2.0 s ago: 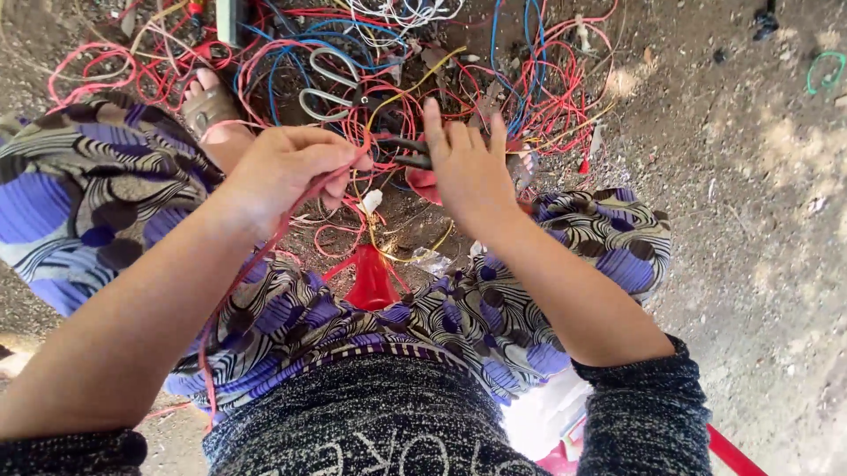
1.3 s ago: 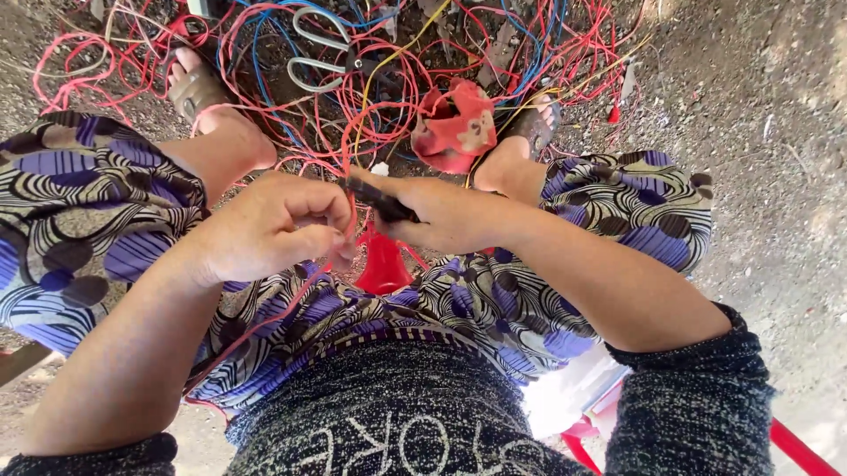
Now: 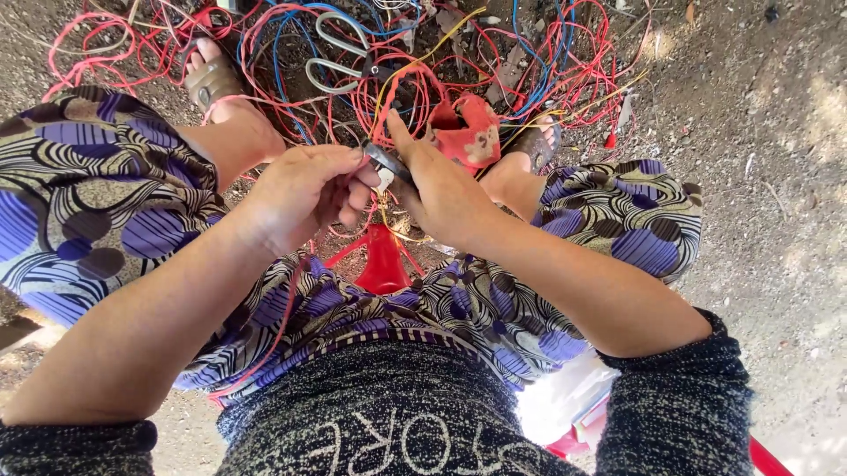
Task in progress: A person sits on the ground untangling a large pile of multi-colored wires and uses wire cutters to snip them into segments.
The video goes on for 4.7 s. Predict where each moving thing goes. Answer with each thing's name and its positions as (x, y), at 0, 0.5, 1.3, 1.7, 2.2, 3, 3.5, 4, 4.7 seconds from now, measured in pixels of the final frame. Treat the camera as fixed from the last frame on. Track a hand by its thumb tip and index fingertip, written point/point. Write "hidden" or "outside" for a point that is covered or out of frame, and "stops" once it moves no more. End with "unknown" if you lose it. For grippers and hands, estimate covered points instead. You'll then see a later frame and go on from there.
black and red wire cutters: (394, 168) (406, 164) (404, 160) (419, 172) (401, 153) (398, 171) (414, 161) (414, 170) (401, 151)
long red wire: (296, 271) (285, 274) (343, 216) (373, 154) (332, 213) (307, 246) (248, 313) (367, 160) (337, 220)
left hand: (357, 153)/(371, 175) (366, 173)/(361, 181) (365, 164)/(375, 177) (359, 157)/(348, 176) (342, 156)/(381, 189) (363, 172)/(372, 178) (359, 177)/(351, 191) (365, 154)/(368, 141) (359, 164)/(383, 194)
right hand: (401, 182)/(391, 109) (403, 189)/(381, 127) (410, 166)/(397, 99) (408, 190)/(387, 149) (407, 174)/(395, 91) (405, 193)/(398, 105) (410, 186)/(405, 104) (400, 187)/(398, 118) (394, 173)/(377, 99)

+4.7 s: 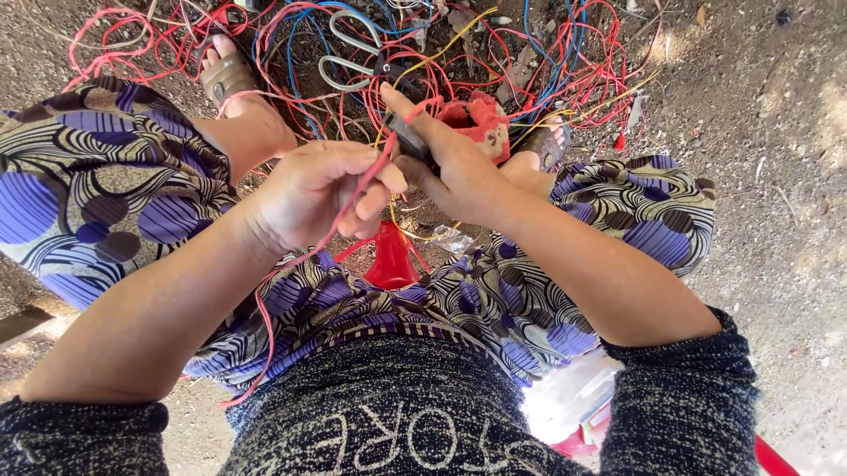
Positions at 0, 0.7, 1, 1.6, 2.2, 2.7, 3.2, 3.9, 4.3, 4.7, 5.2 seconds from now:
black and red wire cutters: (412, 141) (405, 161) (420, 160) (425, 149) (421, 163) (411, 160) (413, 151) (416, 166) (422, 153) (415, 148) (411, 150)
long red wire: (347, 209) (315, 241) (288, 238) (290, 253) (369, 149) (291, 254) (298, 236) (289, 246) (318, 196) (332, 221) (338, 197)
left hand: (370, 152)/(393, 182) (372, 163)/(377, 168) (364, 168)/(365, 168) (366, 168)/(356, 156) (376, 145)/(368, 143) (370, 140)/(370, 152) (355, 124)/(367, 149) (364, 146)/(367, 150) (360, 143)/(382, 166) (382, 177)/(391, 186) (371, 129)/(388, 153)
right hand: (404, 164)/(389, 89) (405, 186)/(402, 126) (411, 178)/(388, 130) (424, 175)/(425, 101) (410, 187)/(405, 112) (403, 189)/(399, 115) (410, 177)/(404, 102) (402, 189)/(382, 147) (408, 177)/(396, 96) (415, 171)/(408, 82) (414, 177)/(411, 100)

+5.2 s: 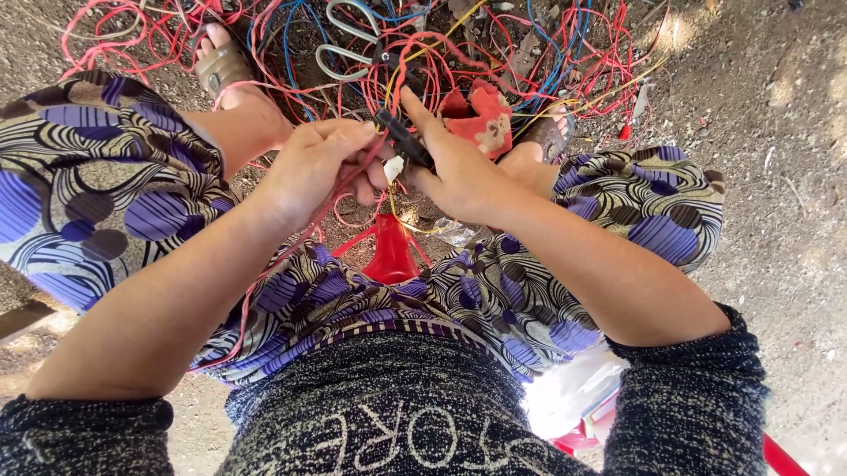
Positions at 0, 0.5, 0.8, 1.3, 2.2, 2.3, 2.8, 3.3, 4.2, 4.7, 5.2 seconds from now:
black and red wire cutters: (410, 145) (405, 158) (415, 143) (425, 156) (411, 163) (402, 154) (411, 150) (414, 138) (415, 136) (415, 157) (404, 137)
long red wire: (337, 194) (305, 232) (301, 215) (371, 138) (304, 252) (310, 233) (292, 235) (284, 261) (311, 208) (290, 287) (318, 233)
left hand: (369, 125)/(387, 149) (369, 152)/(371, 146) (355, 149)/(367, 158) (356, 140)/(348, 138) (376, 150)/(363, 146) (367, 141)/(368, 149) (357, 147)/(357, 150) (346, 141)/(347, 145) (359, 140)/(365, 147) (387, 164)/(383, 161) (355, 141)/(370, 147)
right hand: (413, 174)/(409, 95) (398, 191)/(401, 112) (400, 172)/(397, 90) (422, 178)/(404, 117) (400, 186)/(413, 113) (406, 182)/(416, 101) (404, 176)/(406, 95) (423, 163)/(429, 57) (414, 161)/(406, 63) (428, 183)/(430, 106) (396, 157)/(382, 75)

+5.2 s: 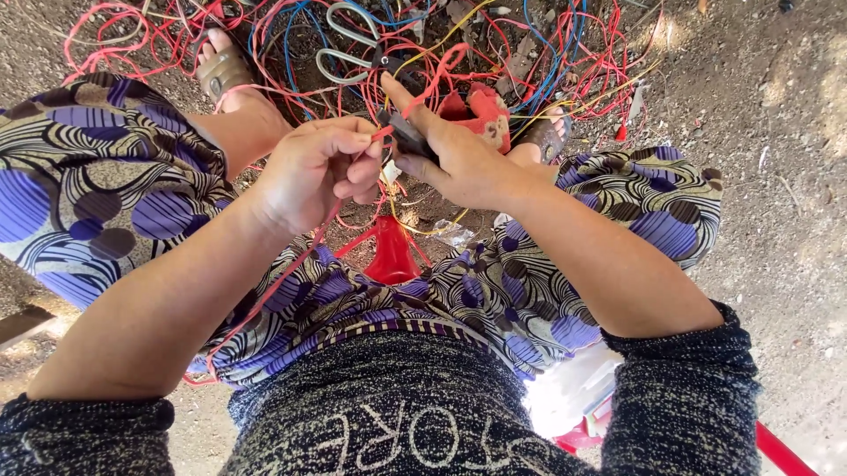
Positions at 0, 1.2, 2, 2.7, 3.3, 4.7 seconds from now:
black and red wire cutters: (410, 138) (411, 134) (424, 130) outside (429, 138) (402, 136)
long red wire: (322, 231) (310, 227) (290, 223) (212, 170) (265, 118) (358, 134)
left hand: (362, 140)/(377, 146) (375, 137)/(380, 138) (349, 124)/(355, 121) (204, 63)/(211, 60) (260, 34)/(278, 39) (370, 148)/(358, 128)
right hand: (402, 157)/(390, 75) (408, 159)/(404, 100) (408, 145)/(397, 138) outside (421, 157)/(409, 152) (401, 165)/(399, 114)

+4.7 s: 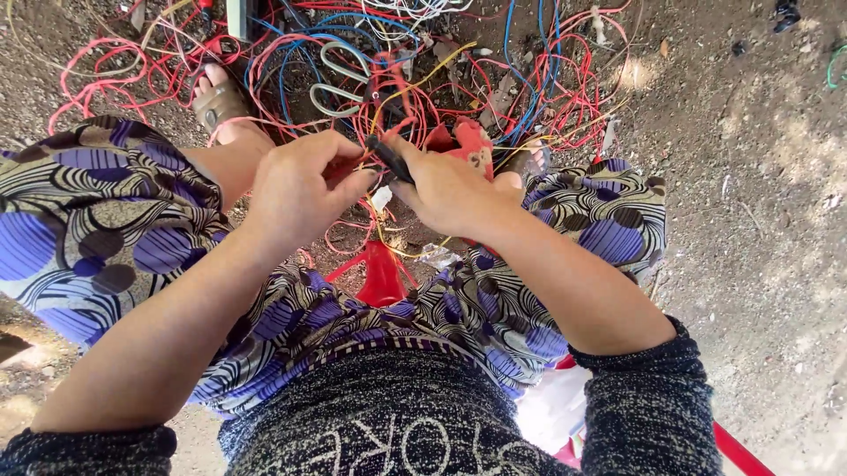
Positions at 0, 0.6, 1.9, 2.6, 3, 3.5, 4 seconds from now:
black and red wire cutters: (394, 163) (405, 149) (413, 157) (407, 153) (406, 156) (413, 147) (412, 167)
long red wire: (355, 161) (330, 223) (307, 207) (330, 203) (341, 204) (360, 200) (358, 161)
left hand: (366, 173)/(356, 156) (361, 159)/(373, 163) (349, 151)/(360, 159) (350, 145)/(379, 171) (364, 159)/(384, 176) (360, 171)/(391, 192) (355, 157)/(347, 164)
right hand: (394, 188)/(391, 144) (403, 172)/(405, 128) (399, 168)/(394, 169) (399, 175)/(394, 144) (398, 178)/(396, 145) (400, 168)/(407, 147) (404, 182)/(394, 159)

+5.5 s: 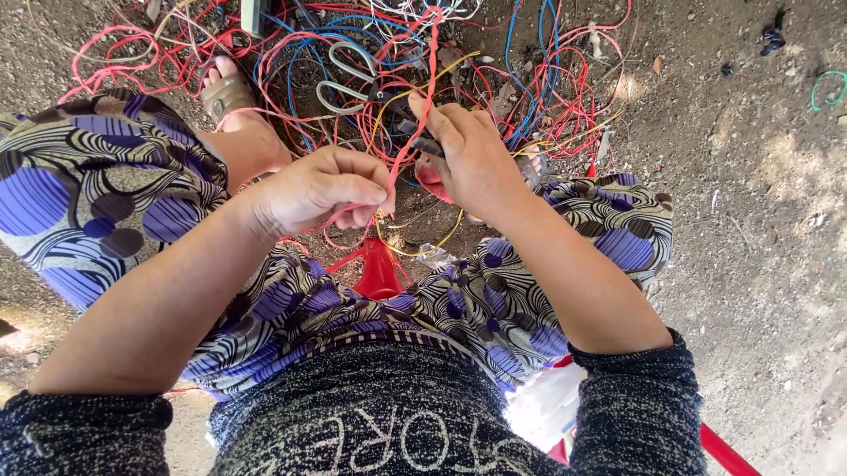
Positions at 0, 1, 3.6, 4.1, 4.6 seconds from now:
black and red wire cutters: (426, 144) (442, 138) (649, 63) (518, 68) (479, 125)
long red wire: (393, 178) (409, 149) (328, 115) (397, 110) (488, 61)
left hand: (384, 191)/(395, 200) (380, 168)/(383, 162) unknown
right hand: (426, 152)/(422, 99) (457, 167)/(453, 121) (617, 66)/outside (497, 81)/(523, 6) (461, 137)/(452, 129)

